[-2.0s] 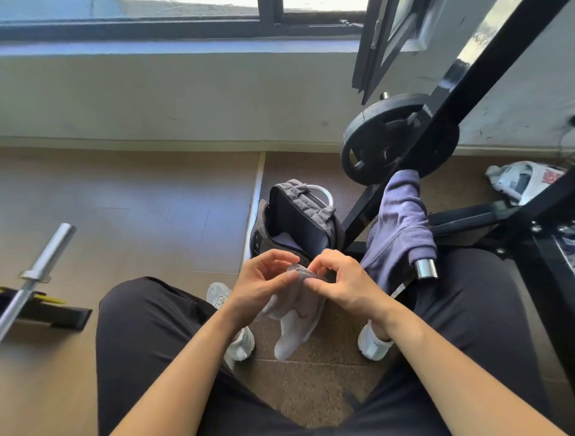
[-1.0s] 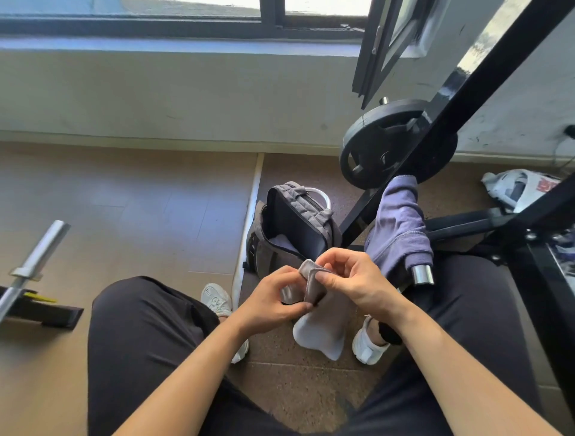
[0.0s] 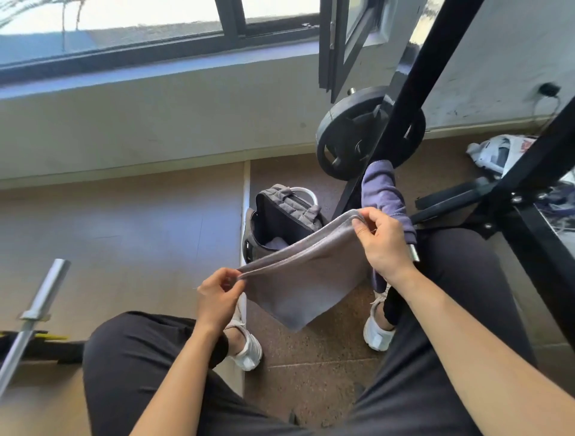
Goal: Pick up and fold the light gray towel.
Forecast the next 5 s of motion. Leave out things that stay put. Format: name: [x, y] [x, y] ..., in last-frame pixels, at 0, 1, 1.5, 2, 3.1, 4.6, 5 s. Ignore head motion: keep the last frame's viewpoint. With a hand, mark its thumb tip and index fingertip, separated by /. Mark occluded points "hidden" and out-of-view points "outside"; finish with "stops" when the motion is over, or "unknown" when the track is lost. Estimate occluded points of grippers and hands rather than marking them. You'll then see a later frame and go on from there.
light gray towel: [304, 274] [288, 282] [286, 281] [282, 284] [307, 280] [299, 276] [296, 276]
left hand: [245, 282]/[243, 281] [210, 260]/[208, 269] [251, 268]/[245, 281] [291, 289]/[279, 285] [296, 300]/[302, 285] [231, 264]/[252, 268] [223, 265]/[224, 285]
right hand: [355, 217]/[351, 212] [347, 237]/[344, 241] [317, 254]/[317, 255] [299, 280]/[287, 279] [316, 264]/[308, 259] [354, 223]/[355, 231] [347, 228]/[349, 238]

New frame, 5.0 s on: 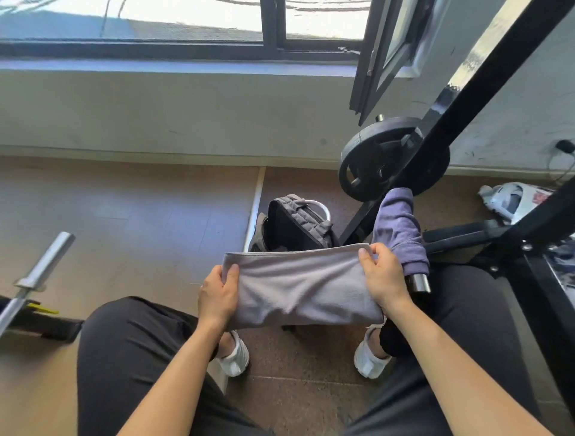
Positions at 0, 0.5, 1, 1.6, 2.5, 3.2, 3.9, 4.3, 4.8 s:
light gray towel: [304, 288] [302, 303] [308, 300] [304, 288] [303, 284] [306, 274] [300, 301] [294, 299] [311, 264]
left hand: [233, 265]/[230, 285] [296, 283]/[294, 286] [277, 281]/[290, 268] [298, 289]/[282, 261] [301, 307]/[293, 250] [312, 299]/[308, 278] [294, 307]/[292, 279] [280, 272]/[285, 264] [273, 246]/[274, 238]
right hand: [361, 248]/[362, 258] [307, 271]/[307, 270] [304, 282]/[304, 265] [327, 263]/[335, 235] [302, 267]/[296, 260] [315, 266]/[320, 245] [310, 304]/[312, 241] [294, 318]/[282, 263] [309, 277]/[307, 247]

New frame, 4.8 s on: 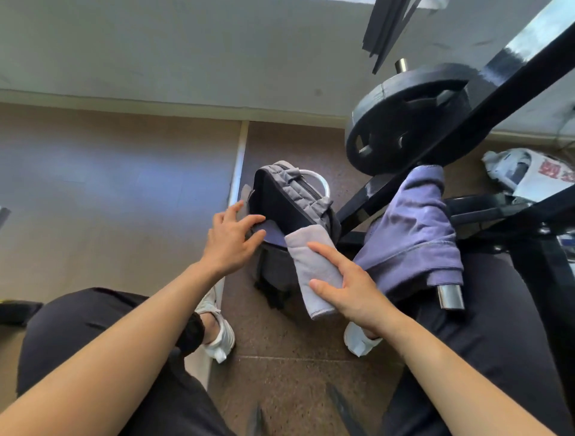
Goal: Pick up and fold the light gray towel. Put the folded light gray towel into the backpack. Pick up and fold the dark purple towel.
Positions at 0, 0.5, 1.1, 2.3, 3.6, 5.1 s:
light gray towel: [314, 268] [280, 213] [265, 220] [266, 220] [275, 226] [275, 226]
dark purple towel: [415, 238] [415, 238] [415, 238] [415, 238] [406, 233] [325, 291]
gray backpack: [287, 223] [262, 213] [251, 199] [259, 196] [295, 229] [295, 229]
left hand: [262, 232]/[262, 221] [250, 238]/[251, 210] [249, 236]/[228, 199] [255, 236]/[240, 195] [419, 288]/[418, 247] [279, 283]/[292, 284]
right hand: [309, 280]/[307, 241] [283, 227]/[276, 197] [276, 243]/[264, 222] [265, 238]/[262, 222] [427, 257]/[444, 250] [328, 279]/[310, 281]

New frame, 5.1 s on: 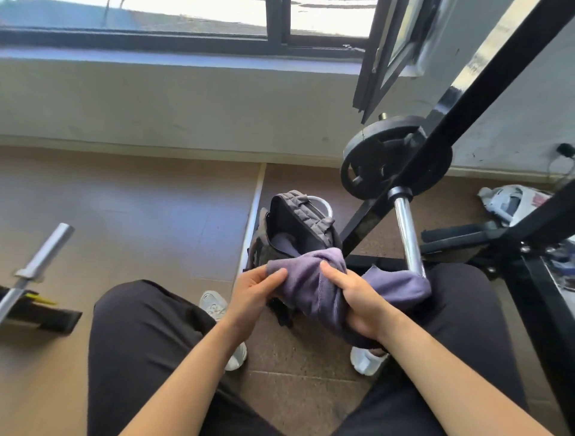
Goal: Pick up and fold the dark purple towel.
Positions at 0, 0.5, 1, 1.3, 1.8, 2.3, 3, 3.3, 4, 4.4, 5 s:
dark purple towel: [323, 288] [282, 282] [288, 273] [294, 280] [289, 269] [304, 288] [292, 294] [312, 294] [307, 281] [289, 296] [292, 277]
left hand: [284, 265]/[294, 269] [212, 242]/[221, 248] [215, 247]/[209, 246] [227, 263]/[222, 245] [210, 240]/[210, 246] [286, 279]/[276, 284] [304, 288]/[307, 286] [276, 277]/[278, 249] [292, 275]/[300, 264] [271, 258]/[288, 265] [230, 237]/[260, 240]
right hand: [320, 263]/[307, 266] [347, 249]/[337, 248] [358, 256]/[364, 238] [360, 261]/[357, 248] [358, 248]/[354, 252] [326, 267]/[327, 274] [302, 297]/[300, 282] [326, 273]/[316, 271] [336, 259]/[327, 251] [333, 249]/[305, 271] [316, 274]/[312, 284]

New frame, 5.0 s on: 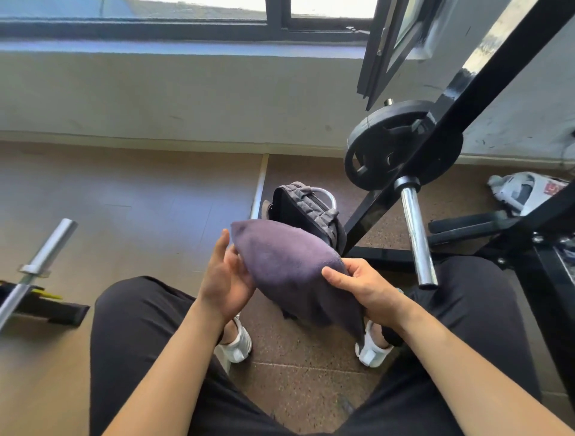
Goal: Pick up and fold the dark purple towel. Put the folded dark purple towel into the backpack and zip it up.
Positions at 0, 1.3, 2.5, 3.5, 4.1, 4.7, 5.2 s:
dark purple towel: [295, 271] [308, 272] [312, 275] [304, 303] [322, 268] [296, 208] [280, 240]
gray backpack: [303, 216] [303, 216] [303, 216] [303, 216] [303, 216] [269, 199] [250, 184]
left hand: [230, 231]/[261, 234] [294, 275]/[283, 244] [269, 256]/[288, 251] [291, 271]/[294, 250] [282, 240]/[280, 229] [272, 246]/[264, 215] [266, 247]/[253, 212]
right hand: [320, 269]/[316, 278] [325, 273]/[327, 239] [350, 275]/[344, 281] [322, 323]/[291, 284] [322, 289]/[314, 257] [297, 231]/[293, 206] [283, 263]/[273, 253]

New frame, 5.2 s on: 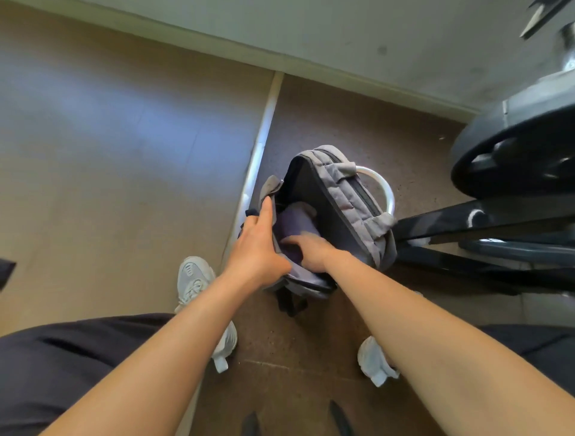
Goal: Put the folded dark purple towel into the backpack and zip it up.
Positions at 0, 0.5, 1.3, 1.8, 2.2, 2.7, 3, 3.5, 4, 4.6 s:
dark purple towel: [295, 227] [290, 224] [291, 227] [286, 239] [281, 225] [280, 229] [289, 231] hidden hidden hidden
gray backpack: [319, 225] [322, 210] [326, 204] [325, 199] [329, 199] [326, 200] [325, 200] [314, 221] [340, 219] [332, 207]
left hand: [283, 260]/[266, 194] [281, 261]/[268, 192] [285, 262]/[265, 196] [283, 268]/[266, 199] [283, 270]/[267, 200] [282, 267]/[265, 199] [285, 262]/[269, 198] [300, 242]/[288, 203] [258, 163]/[265, 165] [286, 184]/[281, 190]
right hand: [295, 262]/[281, 241] [285, 257]/[269, 227] [287, 244]/[305, 204] [279, 245]/[296, 229] [265, 237]/[297, 205] [270, 252]/[296, 206] [304, 210]/[303, 191] [300, 263]/[320, 197] [300, 259]/[333, 194] [308, 253]/[343, 187]

